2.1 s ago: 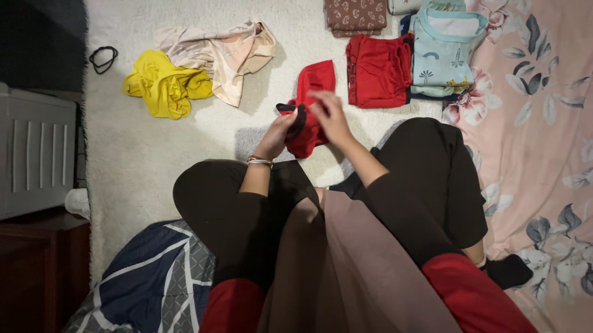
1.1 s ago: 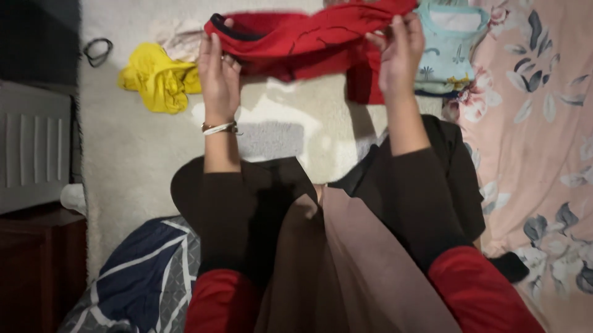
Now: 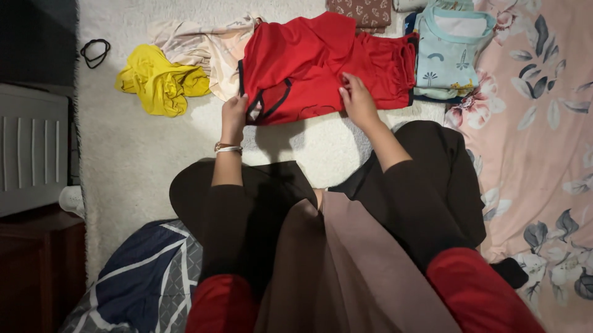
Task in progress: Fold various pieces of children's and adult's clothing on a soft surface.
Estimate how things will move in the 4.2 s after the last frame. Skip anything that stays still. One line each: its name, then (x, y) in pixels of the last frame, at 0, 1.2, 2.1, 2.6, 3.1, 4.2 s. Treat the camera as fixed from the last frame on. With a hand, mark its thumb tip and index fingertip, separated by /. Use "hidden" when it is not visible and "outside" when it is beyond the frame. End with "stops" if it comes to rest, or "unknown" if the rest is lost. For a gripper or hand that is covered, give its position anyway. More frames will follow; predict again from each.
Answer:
red tank top with black trim: (301, 72) (316, 74) (301, 76) (295, 77) (266, 71) (300, 82)
cream printed shirt: (222, 56) (222, 56) (222, 56) (222, 56) outside (159, 73)
left hand: (245, 94)/(251, 99) (222, 80)/(231, 80) (261, 98)/(261, 91) (261, 93)/(250, 81) (228, 75)/(232, 71) (208, 84)/(209, 73)
right hand: (339, 89)/(344, 73) (406, 55)/(414, 37) (335, 89)/(330, 70) (287, 86)/(280, 60) (238, 72)/(227, 48) (396, 53)/(393, 40)

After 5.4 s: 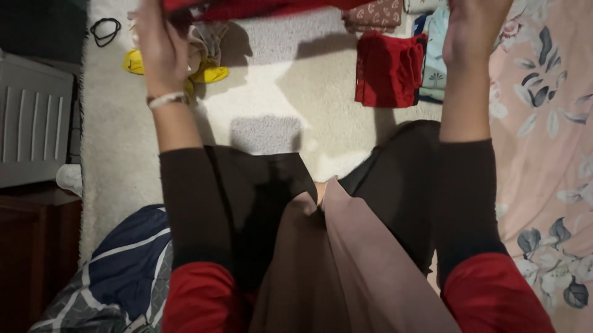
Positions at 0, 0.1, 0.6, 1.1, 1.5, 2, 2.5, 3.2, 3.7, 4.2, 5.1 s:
red tank top with black trim: (278, 7) (293, 32) (298, 70) (296, 74) (298, 74) (297, 77) (293, 76) (291, 50) (288, 56) (295, 72) (288, 83)
left hand: (157, 2)/(166, 0) (185, 39)/(194, 39) (239, 94)/(234, 98) (286, 120)/(288, 118) (295, 118)/(294, 123) (292, 136)/(287, 135) (250, 121)/(256, 112) (226, 95)/(222, 95) (230, 103)/(222, 106) (230, 115)/(222, 119) (232, 81)/(230, 75)

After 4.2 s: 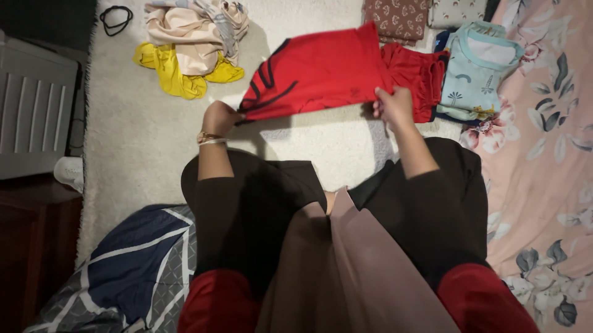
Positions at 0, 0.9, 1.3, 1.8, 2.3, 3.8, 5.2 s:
red tank top with black trim: (317, 76) (309, 88) (307, 88) (312, 90) (318, 99) (317, 99) (330, 92)
left hand: (244, 115)/(235, 118) (251, 81)/(249, 75) (235, 72)/(232, 72) (233, 81)/(235, 75) (231, 88)/(236, 87) (283, 95)/(270, 75) (330, 109)/(328, 85)
right hand: (376, 90)/(380, 95) (325, 83)/(328, 62) (369, 45)/(381, 37) (385, 51)/(384, 45) (381, 77)/(372, 73) (355, 91)/(368, 70) (402, 77)/(384, 66)

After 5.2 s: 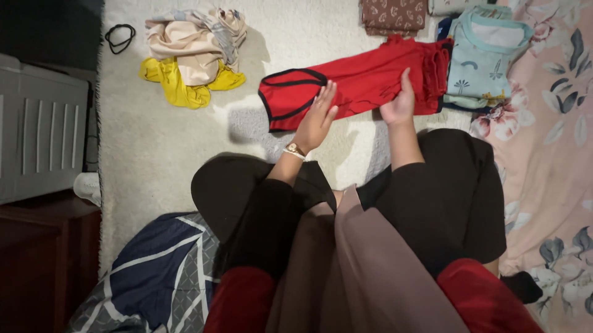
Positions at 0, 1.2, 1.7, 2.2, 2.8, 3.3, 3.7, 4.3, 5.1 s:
red tank top with black trim: (334, 90) (304, 99) (307, 98) (313, 93) (425, 71) (413, 60) (424, 66) stops
cream printed shirt: (196, 46) (196, 46) (196, 46) (196, 46) (196, 46) (196, 46) (196, 46) (196, 46) (206, 38)
left hand: (335, 107)/(332, 83) (298, 101)/(295, 79) (293, 96)/(279, 77) (338, 104)/(317, 82) (415, 73)/(409, 60) (416, 98)/(419, 72) (383, 105)/(387, 83) (221, 83)/(207, 67) (228, 72)/(204, 47)
right hand: (407, 69)/(388, 59) (302, 103)/(298, 82) (329, 82)/(337, 60) (338, 82)/(338, 74) (441, 94)/(434, 86) (420, 78)/(432, 52) (393, 84)/(399, 63) (258, 92)/(241, 74) (265, 81)/(263, 77)

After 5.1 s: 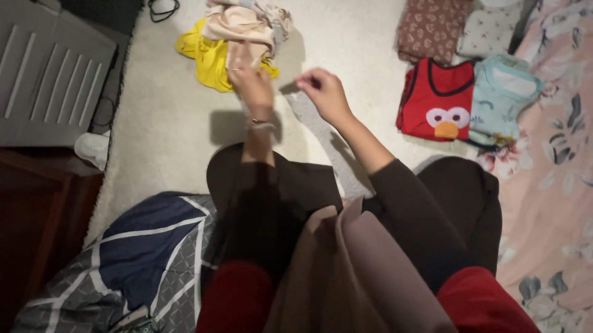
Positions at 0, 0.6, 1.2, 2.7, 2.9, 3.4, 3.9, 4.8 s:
cream printed shirt: (246, 32) (304, 63) (329, 101) (356, 105) (352, 105) (358, 110) (357, 108) (356, 113)
left hand: (261, 69)/(244, 40) (337, 101)/(331, 98) (374, 166)/(378, 158) (352, 134)/(348, 120) (363, 142)/(366, 129) (328, 126)/(333, 128) (343, 124)/(355, 124) (346, 129)/(344, 124)
right hand: (297, 85)/(296, 81) (334, 110)/(339, 88) (368, 129)/(365, 126) (385, 131)/(386, 130) (371, 138)/(370, 136) (404, 138)/(412, 122) (367, 146)/(376, 135) (398, 127)/(385, 130)

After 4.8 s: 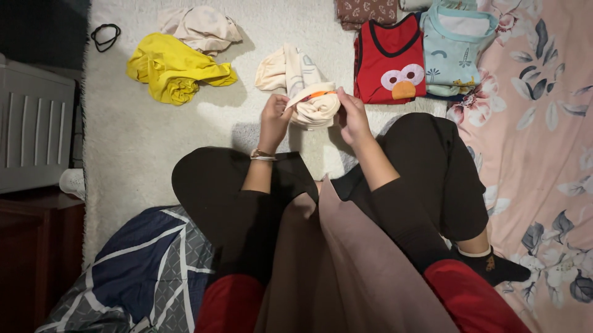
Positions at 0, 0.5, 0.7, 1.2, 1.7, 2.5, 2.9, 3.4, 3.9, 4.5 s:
cream printed shirt: (301, 88) (302, 90) (301, 91) (298, 89) (296, 91) (293, 89) (302, 88) (296, 89) (311, 113) (315, 117)
left hand: (293, 106)/(290, 101) (296, 109)/(307, 104) (291, 104)/(307, 104) (293, 101)/(299, 95) (290, 101)/(304, 104) (270, 95)/(280, 96) (287, 109)/(285, 97) (306, 115)/(307, 110) (289, 99)/(295, 100) (306, 112)/(312, 110)
right hand: (341, 90)/(331, 97) (340, 90)/(327, 92) (330, 97)/(327, 96) (330, 99)/(330, 99) (315, 115)/(315, 106) (316, 122)/(332, 112) (350, 88)/(351, 73) (314, 118)/(311, 105) (338, 112)/(332, 92) (337, 107)/(330, 98)

